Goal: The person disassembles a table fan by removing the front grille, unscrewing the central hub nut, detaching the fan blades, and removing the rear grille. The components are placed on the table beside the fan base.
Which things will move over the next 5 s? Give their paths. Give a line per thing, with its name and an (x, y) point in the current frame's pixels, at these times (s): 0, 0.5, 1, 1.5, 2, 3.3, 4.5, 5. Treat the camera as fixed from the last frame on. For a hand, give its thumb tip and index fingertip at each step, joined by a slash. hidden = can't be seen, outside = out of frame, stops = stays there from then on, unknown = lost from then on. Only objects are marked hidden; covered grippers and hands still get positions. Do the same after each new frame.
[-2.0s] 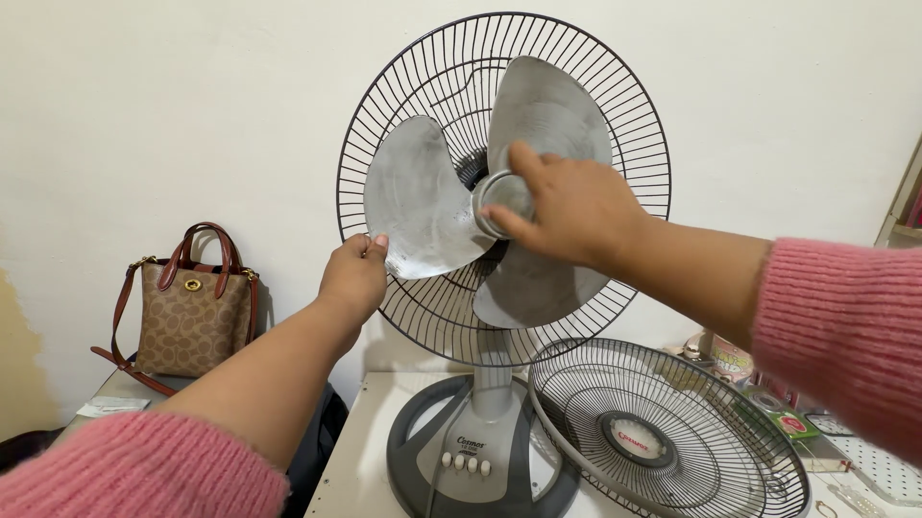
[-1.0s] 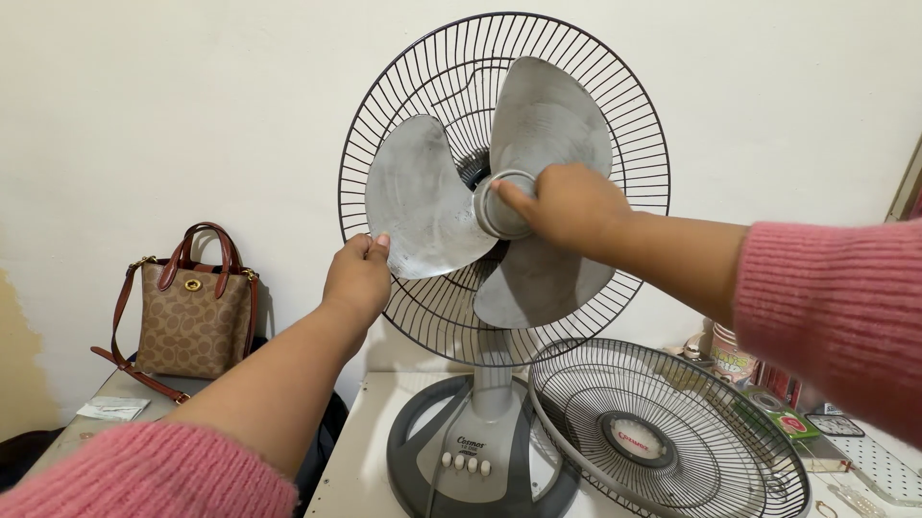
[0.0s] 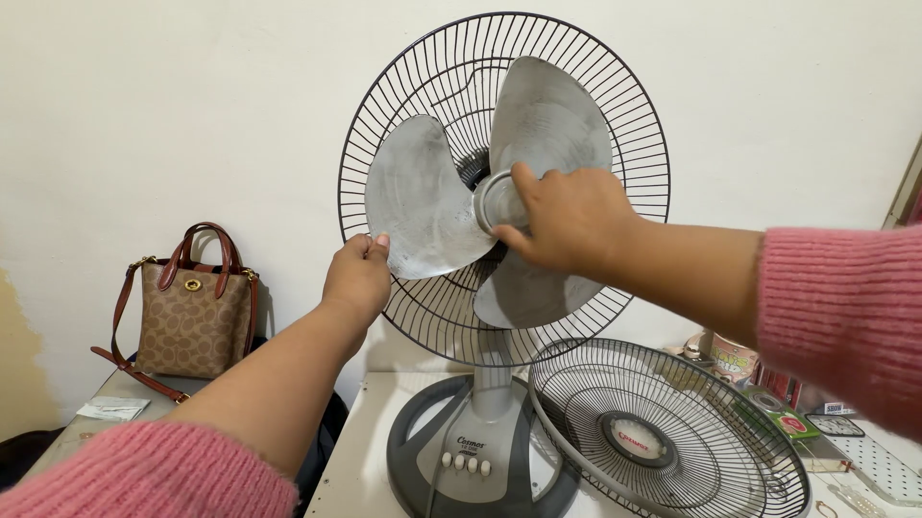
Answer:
grey dome-shaped blade cap nut: (509, 204) (507, 204) (566, 211) (664, 463) (635, 474) stops
left hand: (382, 238)/(387, 269) (381, 238)/(387, 268) (382, 240)/(383, 274) (389, 242)/(390, 271) (390, 244)/(393, 268) (369, 233)/(384, 240) (359, 219)/(388, 241) (356, 214)/(390, 238)
right hand: (498, 228)/(542, 193) (497, 232)/(545, 197) (566, 209)/(595, 226) (673, 470)/(688, 469) (653, 454)/(651, 453) (499, 247)/(497, 161) (559, 202)/(555, 152) (485, 238)/(521, 167)

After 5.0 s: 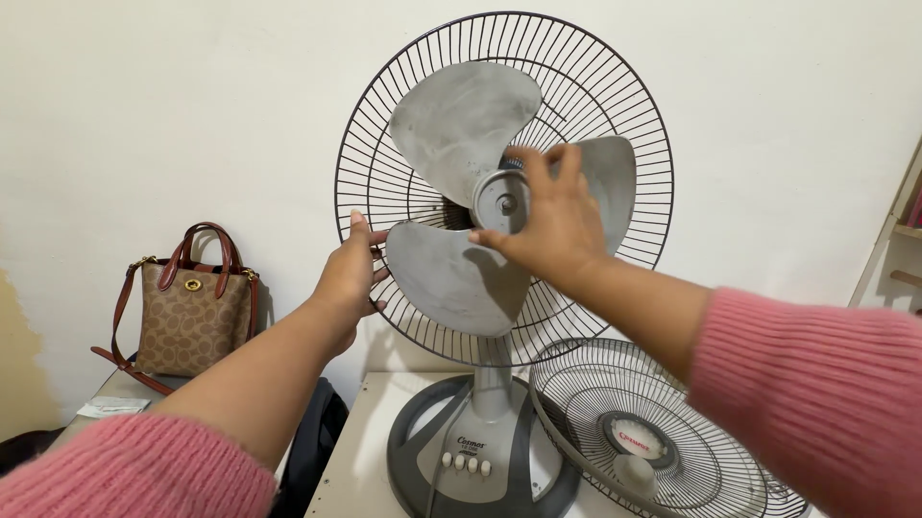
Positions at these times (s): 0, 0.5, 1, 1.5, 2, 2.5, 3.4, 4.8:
left hand: (357, 214)/(391, 237) (350, 210)/(381, 236) (374, 230)/(390, 245) (377, 260)/(369, 217) (385, 244)/(387, 234) (387, 232)/(390, 226) (374, 210)/(393, 227) (339, 183)/(392, 223)
right hand: (485, 237)/(521, 167) (501, 248)/(490, 172) (496, 250)/(500, 171) (509, 246)/(507, 175) (511, 248)/(512, 179) (529, 247)/(501, 187) (526, 182)/(561, 218) (495, 249)/(462, 218)

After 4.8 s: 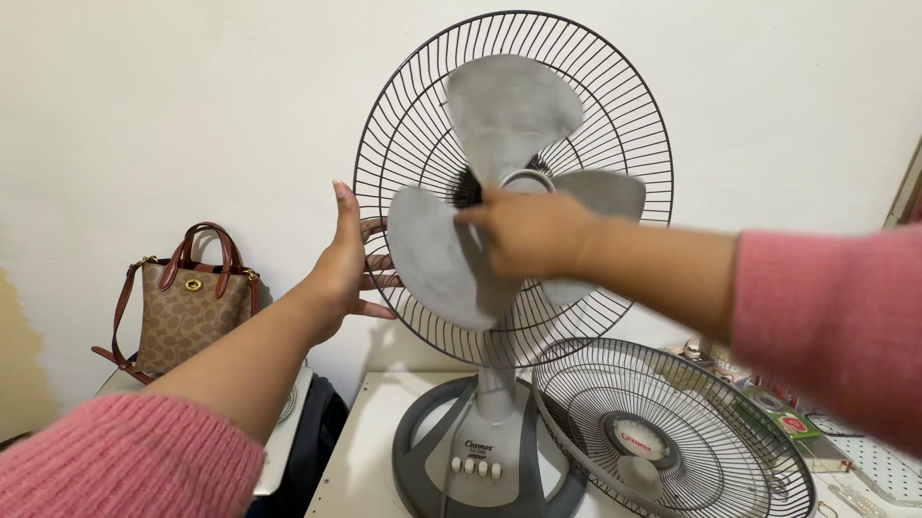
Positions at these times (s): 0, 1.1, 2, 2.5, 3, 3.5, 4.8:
left hand: (340, 184)/(393, 224) (340, 181)/(396, 225) (339, 180)/(398, 228) (338, 183)/(393, 227) (335, 183)/(388, 227) (371, 198)/(400, 225) (364, 206)/(394, 225)
right hand: (496, 250)/(463, 219) (512, 208)/(550, 152) (526, 204)/(527, 177) (522, 210)/(528, 182) (521, 208)/(526, 190) (523, 214)/(520, 210) (510, 195)/(499, 212)

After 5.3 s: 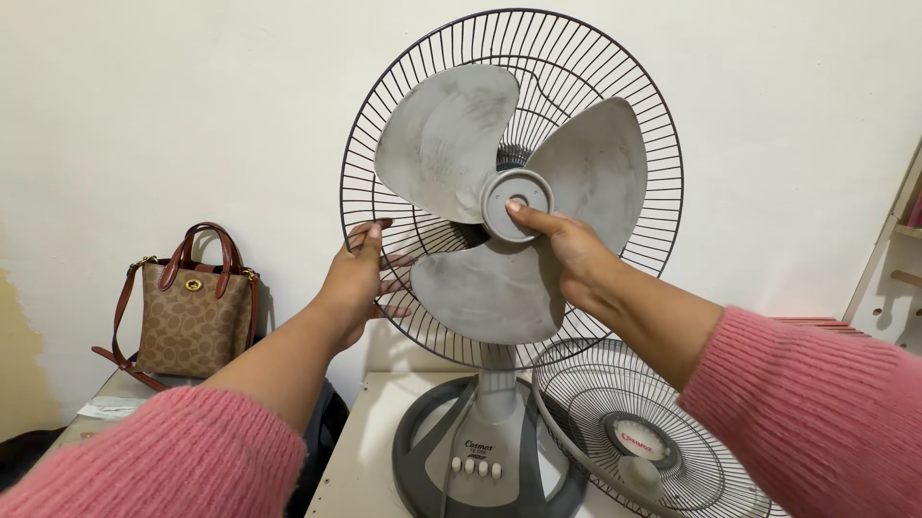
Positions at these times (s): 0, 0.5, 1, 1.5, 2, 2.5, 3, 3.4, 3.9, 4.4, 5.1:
grey three-blade fan propeller: (517, 204) (517, 207) (518, 209) (522, 207) (631, 190) (725, 399) (673, 438) (650, 430) stops
left hand: (374, 225)/(393, 226) (377, 235)/(383, 226) (377, 238)/(389, 229) (378, 237)/(391, 228) (374, 234)/(387, 226) (378, 236)/(390, 227) (379, 237)/(391, 228) (376, 237)/(389, 228) (376, 235)/(389, 228) (381, 211)/(350, 196) (380, 232)/(371, 203)
right hand: (511, 205)/(507, 221) (516, 212)/(515, 220) (518, 218)/(511, 222) (526, 216)/(512, 226) (670, 195)/(644, 197) (747, 414)/(730, 397) (646, 453)/(646, 400) (665, 477)/(663, 411) (691, 335)/(672, 318) (563, 168)/(569, 155) (519, 180)/(500, 235)

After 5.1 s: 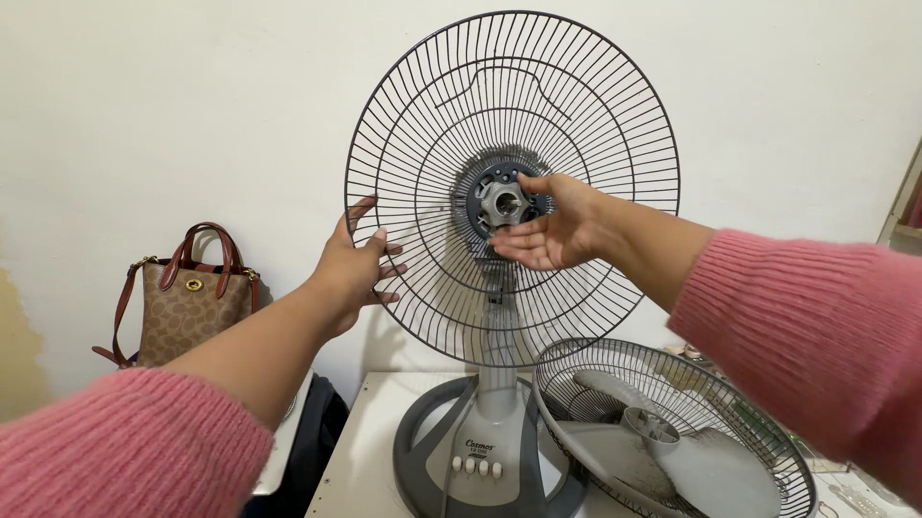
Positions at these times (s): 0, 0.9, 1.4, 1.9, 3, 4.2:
left hand: (383, 233)/(374, 204) (375, 244)/(372, 195) (371, 241)/(372, 191) (377, 245)/(374, 197) (379, 254)/(377, 206) (377, 258)/(376, 207)
right hand: (521, 181)/(503, 236) (501, 179)/(500, 229) (492, 189)/(513, 224) (490, 190)/(518, 218) (505, 185)/(507, 219) (519, 179)/(496, 218)

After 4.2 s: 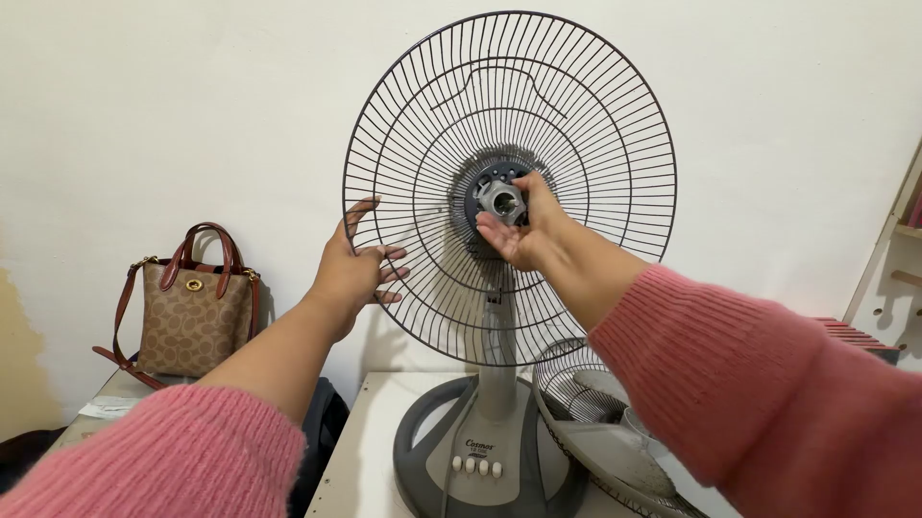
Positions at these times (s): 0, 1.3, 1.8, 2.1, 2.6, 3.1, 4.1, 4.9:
right hand: (518, 177)/(495, 217) (481, 192)/(526, 208) (503, 169)/(512, 231) (500, 174)/(497, 219) (485, 184)/(507, 226) (487, 186)/(499, 238) (495, 229)/(527, 204) (498, 226)/(520, 214)

